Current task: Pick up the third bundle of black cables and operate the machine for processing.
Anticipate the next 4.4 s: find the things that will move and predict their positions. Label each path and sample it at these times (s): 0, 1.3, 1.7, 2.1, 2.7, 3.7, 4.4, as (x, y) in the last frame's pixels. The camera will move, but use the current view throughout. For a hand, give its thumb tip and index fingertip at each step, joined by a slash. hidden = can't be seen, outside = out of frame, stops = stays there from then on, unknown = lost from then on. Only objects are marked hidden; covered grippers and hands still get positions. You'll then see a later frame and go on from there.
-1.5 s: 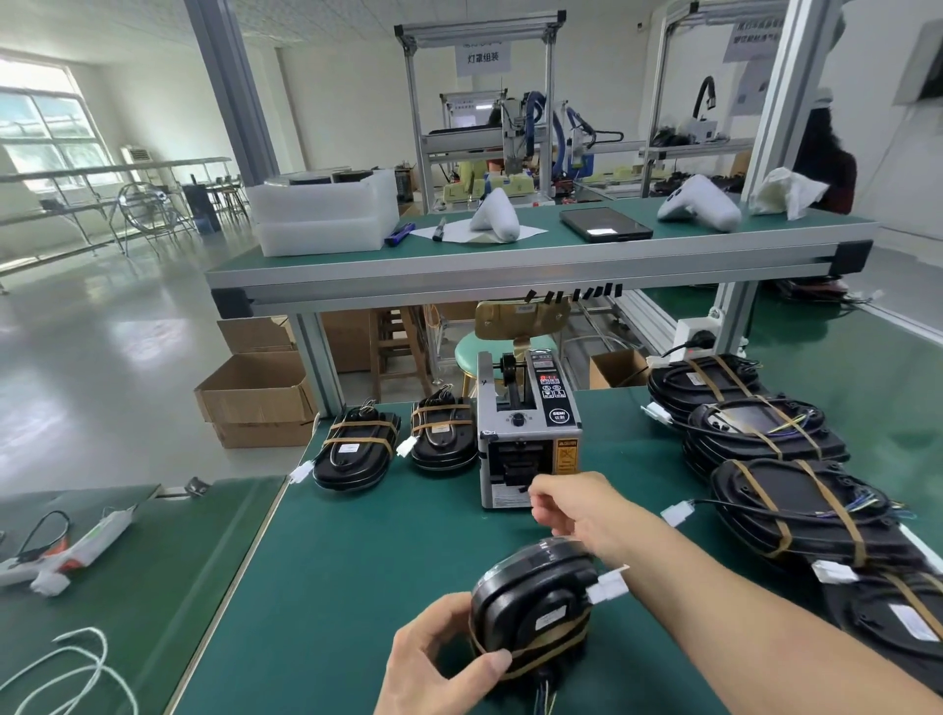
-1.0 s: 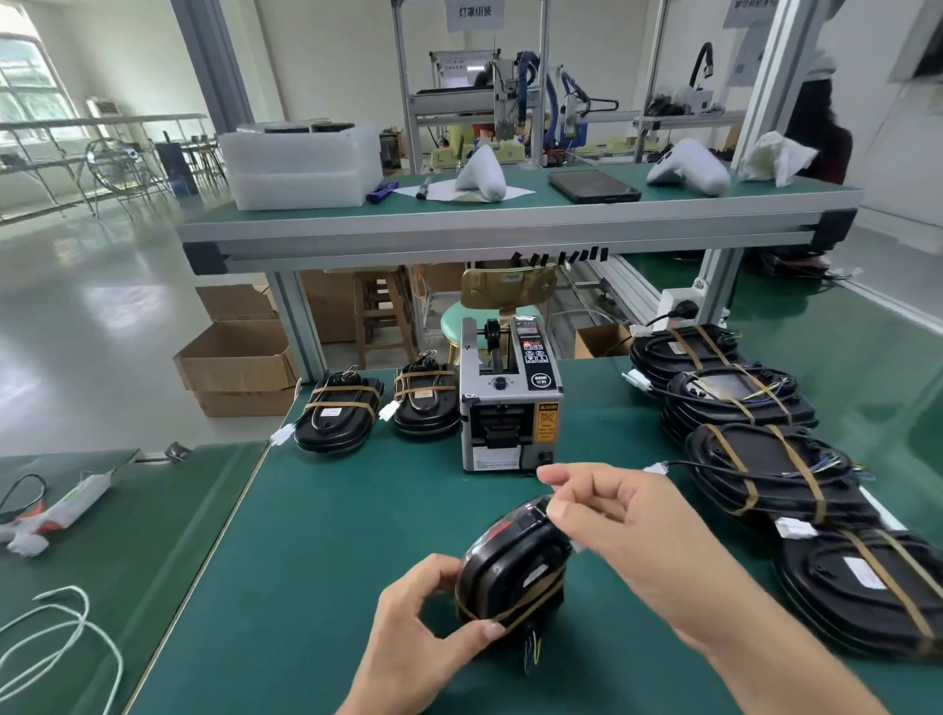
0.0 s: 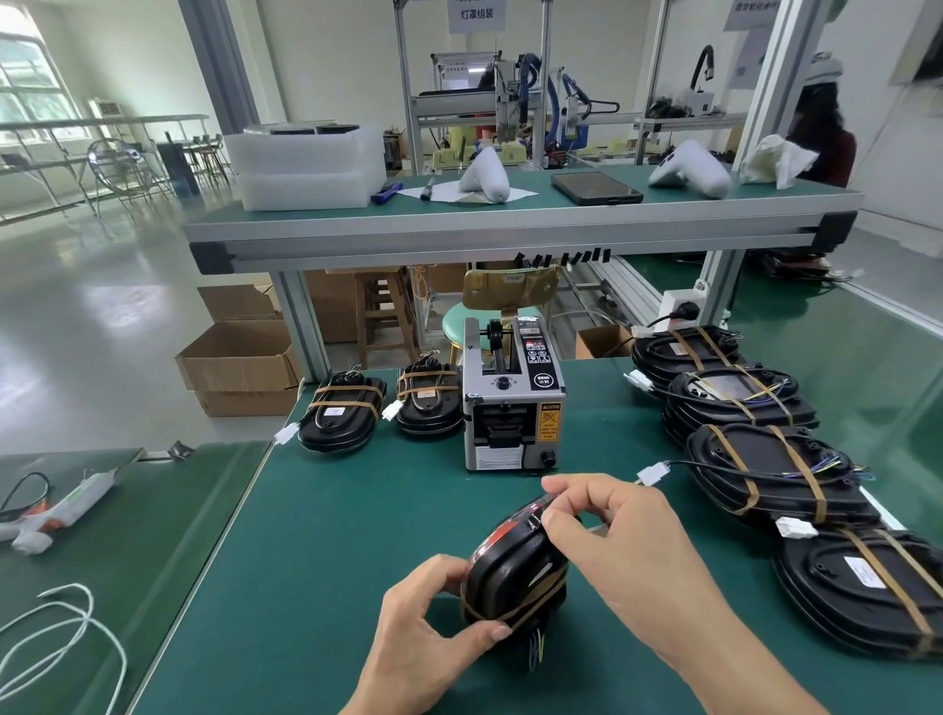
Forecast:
left hand: (506, 618)/(483, 575) (506, 620)/(483, 577) (507, 620)/(484, 575) (509, 620)/(486, 575) (511, 620)/(486, 581) (500, 611)/(485, 580) (540, 549)/(525, 504)
right hand: (547, 514)/(545, 516) (549, 516)/(544, 513) (544, 519)/(545, 514) (546, 521)/(548, 516) (537, 505)/(549, 506) (590, 478)/(571, 479) (542, 489)/(532, 506)

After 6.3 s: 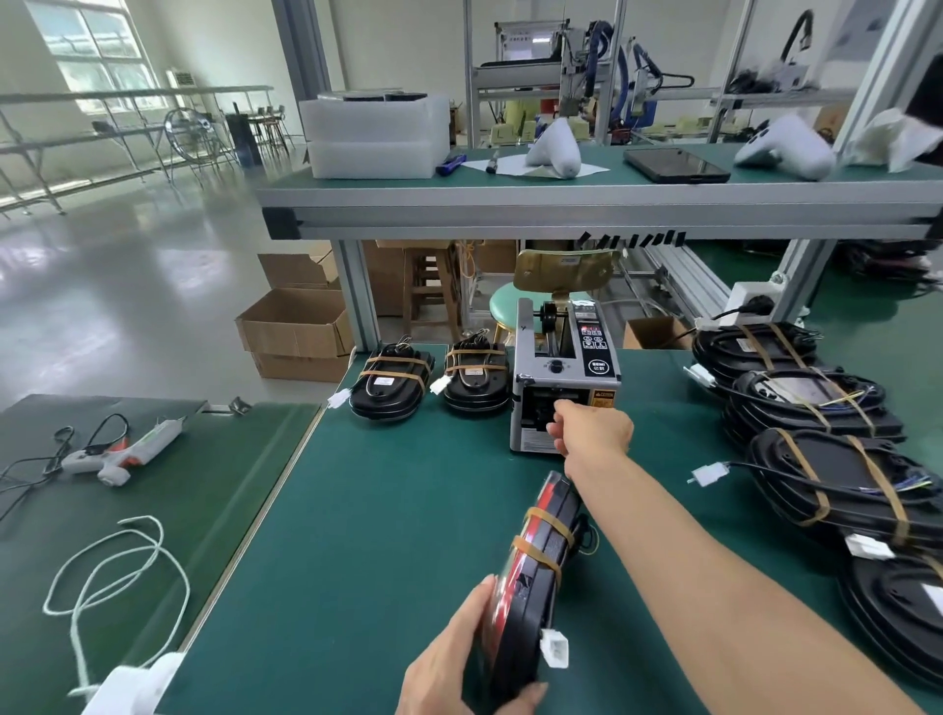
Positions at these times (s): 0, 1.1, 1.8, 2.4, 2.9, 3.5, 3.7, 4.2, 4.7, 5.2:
left hand: (555, 706)/(499, 582) (541, 699)/(501, 579) (538, 692)/(491, 576) (537, 688)/(491, 573) (538, 693)/(495, 578) (538, 690)/(491, 571) (539, 695)/(495, 578) (539, 694)/(496, 576) (540, 700)/(497, 579) (543, 705)/(501, 580)
right hand: (560, 412)/(564, 414) (544, 534)/(547, 546) (525, 573)/(526, 586) (527, 570)/(528, 586) (531, 574)/(533, 587) (517, 575)/(526, 568) (513, 578)/(521, 562) (521, 544)/(518, 537) (592, 433)/(580, 433) (562, 416)/(558, 416)

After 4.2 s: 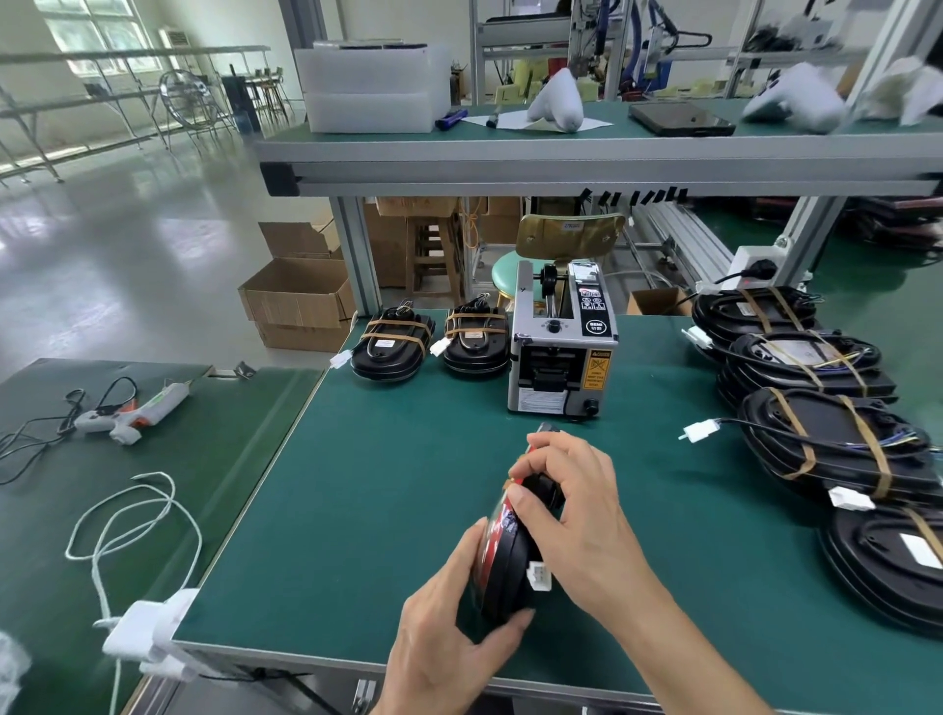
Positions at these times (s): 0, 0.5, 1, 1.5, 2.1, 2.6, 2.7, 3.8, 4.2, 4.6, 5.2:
right hand: (514, 489)/(511, 483) (586, 388)/(574, 388) (559, 376)/(555, 376) (555, 363)/(568, 364) (578, 404)/(576, 412) (556, 433)/(558, 439) (557, 431)/(559, 437) (552, 437)/(557, 441) (550, 434)/(553, 438) (549, 437)/(556, 440) (539, 434)/(541, 432)

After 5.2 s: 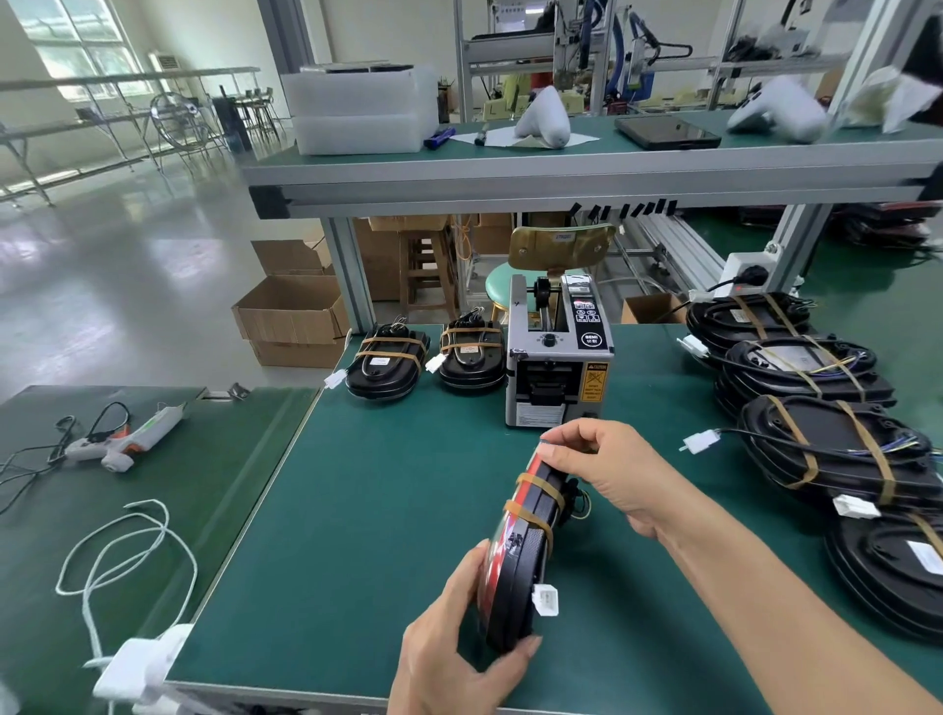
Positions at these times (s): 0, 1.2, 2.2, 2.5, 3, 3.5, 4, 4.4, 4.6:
black lamp unit with cable and rubber bands: (523, 544) (512, 566) (507, 544) (509, 545) (508, 547) (504, 543) (498, 548) stops
left hand: (538, 661)/(495, 545) (511, 619)/(500, 548) (474, 583)/(453, 534) (474, 578)/(451, 530) (471, 585)/(454, 530) (476, 584)/(454, 533) (472, 591)/(455, 538) stops
right hand: (538, 452)/(540, 449) (508, 530)/(532, 458) (577, 395)/(564, 402) (558, 388)/(553, 387) (554, 384)/(561, 388) (563, 387)/(564, 390) (539, 468)/(545, 490) (535, 473)/(535, 485) (534, 474)/(534, 486)

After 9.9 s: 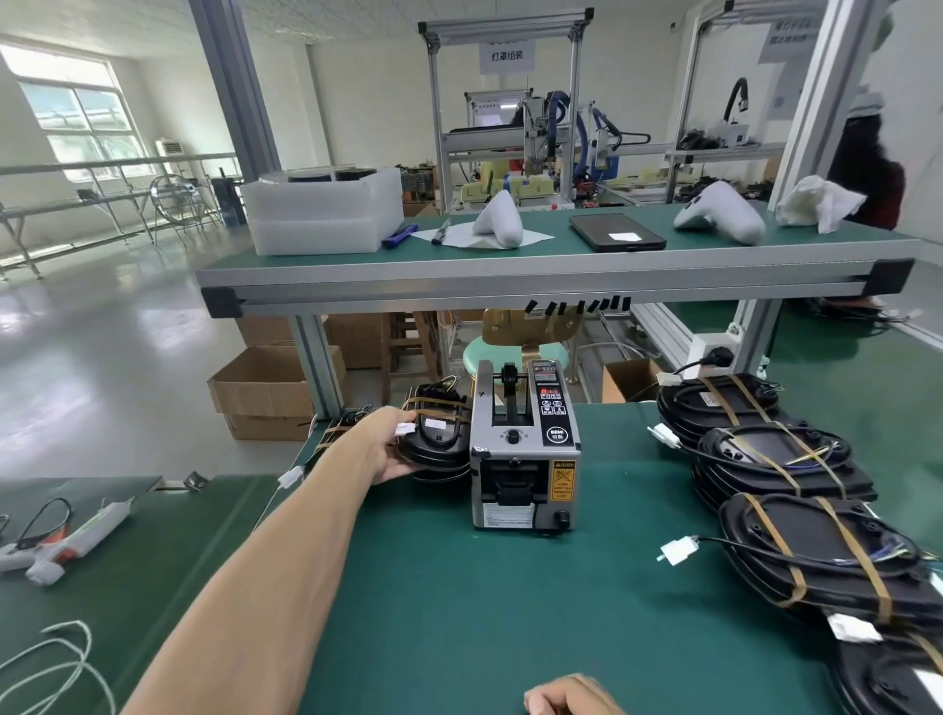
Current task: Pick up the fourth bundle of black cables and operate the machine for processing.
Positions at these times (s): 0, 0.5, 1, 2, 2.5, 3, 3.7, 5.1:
black lamp unit with cable and rubber bands: (822, 548) (822, 548) (822, 548) (822, 548) (822, 546) (753, 525) (529, 650) (527, 668)

